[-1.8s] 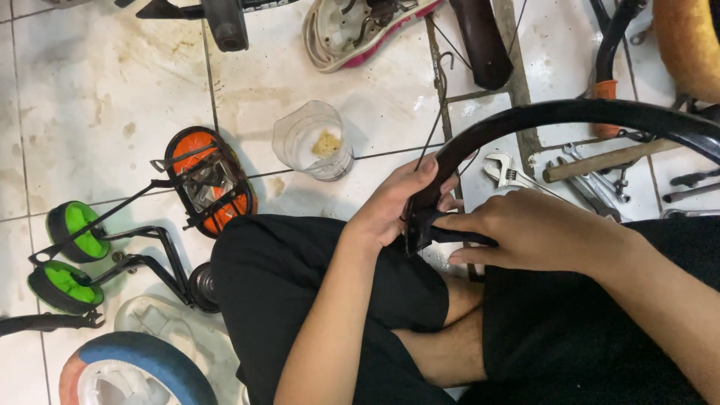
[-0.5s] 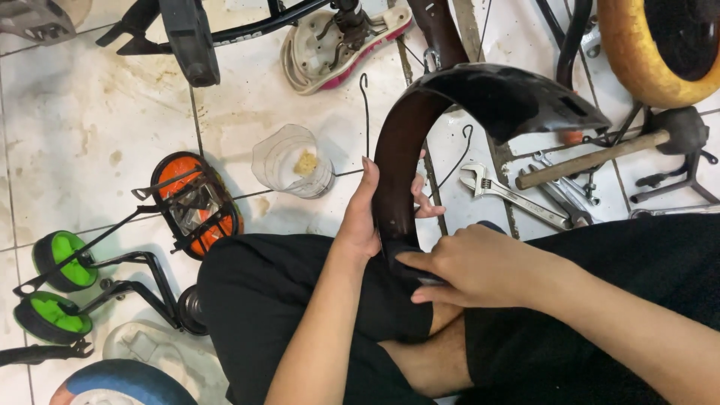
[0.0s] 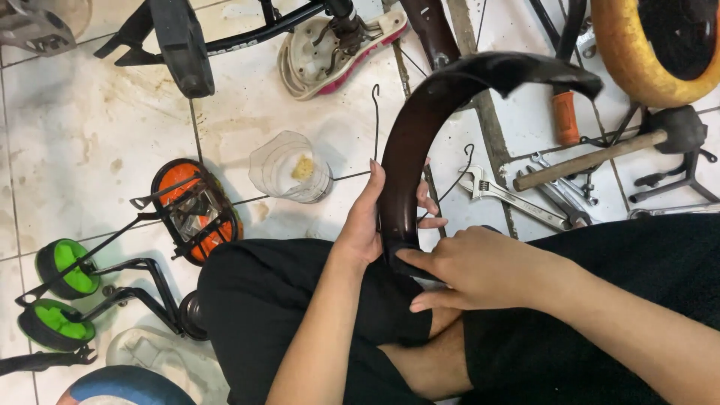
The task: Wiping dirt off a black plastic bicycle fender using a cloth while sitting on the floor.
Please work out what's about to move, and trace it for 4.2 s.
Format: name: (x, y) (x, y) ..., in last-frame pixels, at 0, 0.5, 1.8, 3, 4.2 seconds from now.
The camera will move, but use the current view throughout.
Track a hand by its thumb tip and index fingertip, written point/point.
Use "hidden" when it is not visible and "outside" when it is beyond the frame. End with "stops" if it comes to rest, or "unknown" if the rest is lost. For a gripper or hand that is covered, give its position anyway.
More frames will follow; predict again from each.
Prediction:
long curved black fender: (428, 106) (446, 109) (440, 166) (445, 173) (435, 178)
dark wiping cloth: (419, 264) (421, 252) (428, 263) (427, 279) (443, 224)
left hand: (369, 159)/(428, 157) (385, 163)/(437, 178) (414, 188)/(427, 196) (408, 184)/(433, 195) (423, 185)/(433, 193)
right hand: (412, 300)/(406, 255) (426, 274)/(415, 251) (462, 276)/(411, 257) (459, 282)/(402, 277) (462, 247)/(442, 216)

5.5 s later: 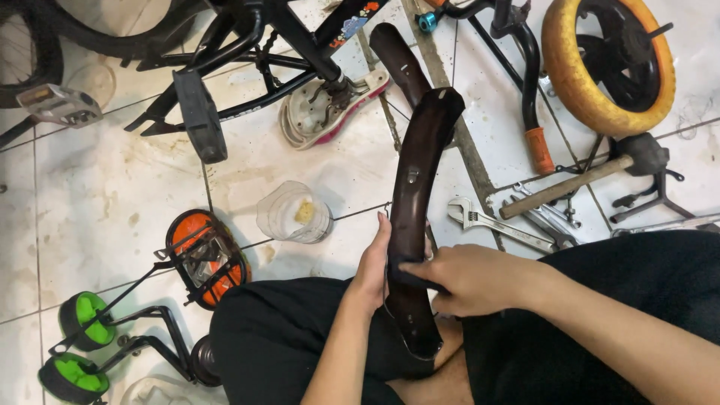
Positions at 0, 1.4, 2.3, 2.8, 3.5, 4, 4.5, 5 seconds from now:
long curved black fender: (409, 214) (402, 221) (415, 232) (418, 229) (424, 220) (418, 225) (406, 223) (389, 229)
dark wiping cloth: (416, 276) (429, 223) (452, 200) (448, 182) (440, 215) (438, 244) (431, 260) (420, 274)
left hand: (376, 210)/(428, 223) (398, 221)/(416, 248) (428, 236)/(430, 247) (438, 258)/(445, 254) (427, 231)/(441, 240) (402, 212)/(431, 228) (408, 219)/(427, 236) (375, 201)/(404, 218)
right hand: (442, 298)/(413, 275) (453, 244)/(429, 214) (466, 230)/(457, 191) (465, 214)/(450, 174) (441, 237)/(432, 195) (444, 265)/(429, 248) (454, 279)/(421, 267) (452, 287)/(415, 278)

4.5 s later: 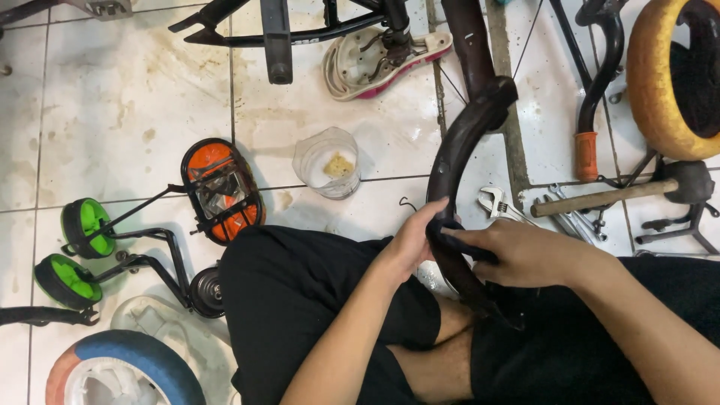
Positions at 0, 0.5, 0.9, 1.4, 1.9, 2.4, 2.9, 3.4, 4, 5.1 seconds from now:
long curved black fender: (440, 200) (426, 202) (422, 222) (429, 236) (431, 241) (433, 256) (436, 256) (437, 254) (436, 251) (431, 234)
dark wiping cloth: (464, 242) (450, 253) (447, 244) (500, 182) (490, 178) (482, 183) (491, 184) (482, 187) (476, 191) (444, 241)
left hand: (444, 196)/(457, 218) (419, 170)/(443, 194) (429, 180)/(437, 222) (438, 197)/(444, 235) (431, 218)/(445, 245) (428, 233)/(450, 254) (431, 233)/(452, 254) (432, 234)/(453, 253) (431, 226)/(458, 254) (405, 194)/(454, 234)
right hand: (484, 265)/(451, 247) (482, 273)/(443, 256) (480, 263)/(444, 240) (512, 217)/(496, 175) (488, 214)/(492, 172) (480, 220)/(491, 173) (481, 215)/(498, 176) (482, 213)/(489, 181) (489, 217)/(480, 178) (470, 259)/(442, 237)

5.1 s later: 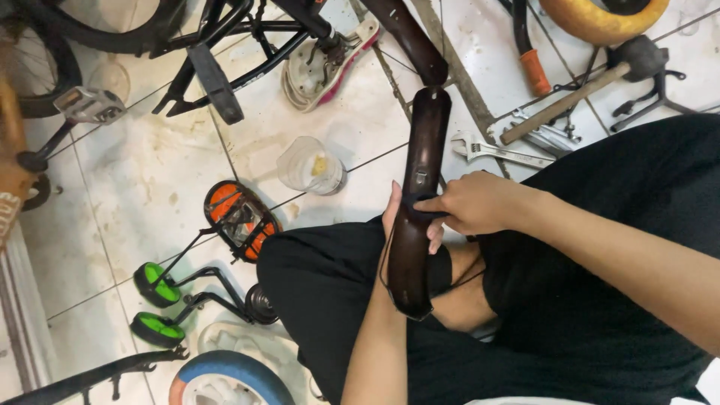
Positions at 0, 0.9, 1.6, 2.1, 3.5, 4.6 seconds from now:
long curved black fender: (417, 205) (420, 199) (417, 196) (418, 190) (378, 221) (353, 256)
dark wiping cloth: (425, 209) (420, 251) (420, 262) (419, 261) (425, 252) (439, 267)
left hand: (385, 177)/(435, 199) (393, 171)/(439, 190) (399, 174)/(442, 191) (400, 172)/(444, 190) (355, 212)/(400, 220) (327, 233)/(348, 232)
right hand: (450, 218)/(424, 206) (443, 265)/(417, 249) (437, 272)/(411, 262) (432, 270)/(411, 262) (442, 281)/(416, 250) (443, 251)/(440, 279)

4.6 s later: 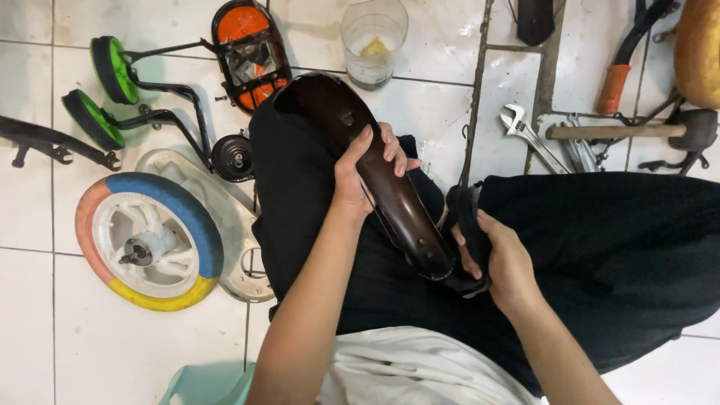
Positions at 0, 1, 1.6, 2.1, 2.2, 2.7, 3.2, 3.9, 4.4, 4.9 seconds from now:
long curved black fender: (377, 169) (391, 155) (418, 148) (433, 142) (436, 146) (442, 157) (441, 142) (450, 123) (443, 111) (428, 102)
dark wiping cloth: (468, 225) (475, 208) (468, 211) (470, 210) (471, 209) (490, 185) (485, 159) (486, 132) (504, 119) (505, 120)
left hand: (363, 127)/(385, 139) (392, 168)/(431, 168) (403, 176)/(448, 173) (451, 227)/(443, 184) (450, 233)/(439, 180) (445, 241)/(451, 174) (438, 236)/(451, 188) (445, 210)/(464, 167) (433, 220)/(462, 169) (423, 217)/(452, 164)
right hand: (485, 212)/(460, 236) (479, 200)/(466, 204) (474, 204)/(461, 209) (477, 205)/(465, 206) (478, 204)/(466, 206) (497, 169)/(488, 168) (484, 136)/(473, 145) (489, 128)/(492, 136) (510, 115)/(488, 104) (507, 102)/(485, 122)

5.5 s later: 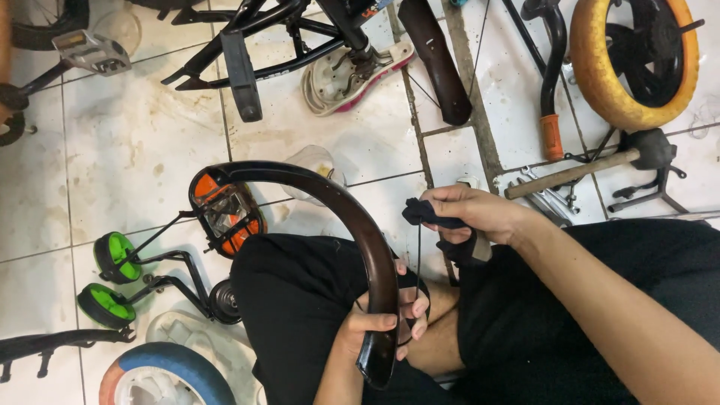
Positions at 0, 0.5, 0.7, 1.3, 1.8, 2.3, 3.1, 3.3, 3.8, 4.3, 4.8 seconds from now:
long curved black fender: (360, 225) (359, 228) (359, 227) (369, 231) (380, 231) (379, 228) (382, 228) (392, 221) (399, 213) (416, 227) (394, 221)
dark wiping cloth: (439, 218) (433, 221) (434, 200) (434, 245) (438, 228) (435, 260) (447, 299) (450, 301) (440, 302) (440, 308) (448, 253)
left hand: (392, 324)/(404, 266) (394, 337)/(407, 285) (396, 336)/(407, 288) (409, 328)/(416, 276) (410, 324)/(419, 275) (396, 299)/(414, 269) (408, 276)/(405, 264) (405, 273)/(406, 258) (394, 258)/(392, 242) (394, 264)/(403, 246) (405, 300)/(408, 241)
right hand: (425, 205)/(427, 221) (426, 215)/(424, 223) (427, 187)/(416, 194) (434, 253)/(413, 247) (447, 238)/(429, 229) (444, 267)/(430, 265) (447, 299)/(447, 305) (445, 307)/(448, 314) (434, 309)/(437, 314) (446, 318)/(433, 324) (441, 249)/(425, 250)

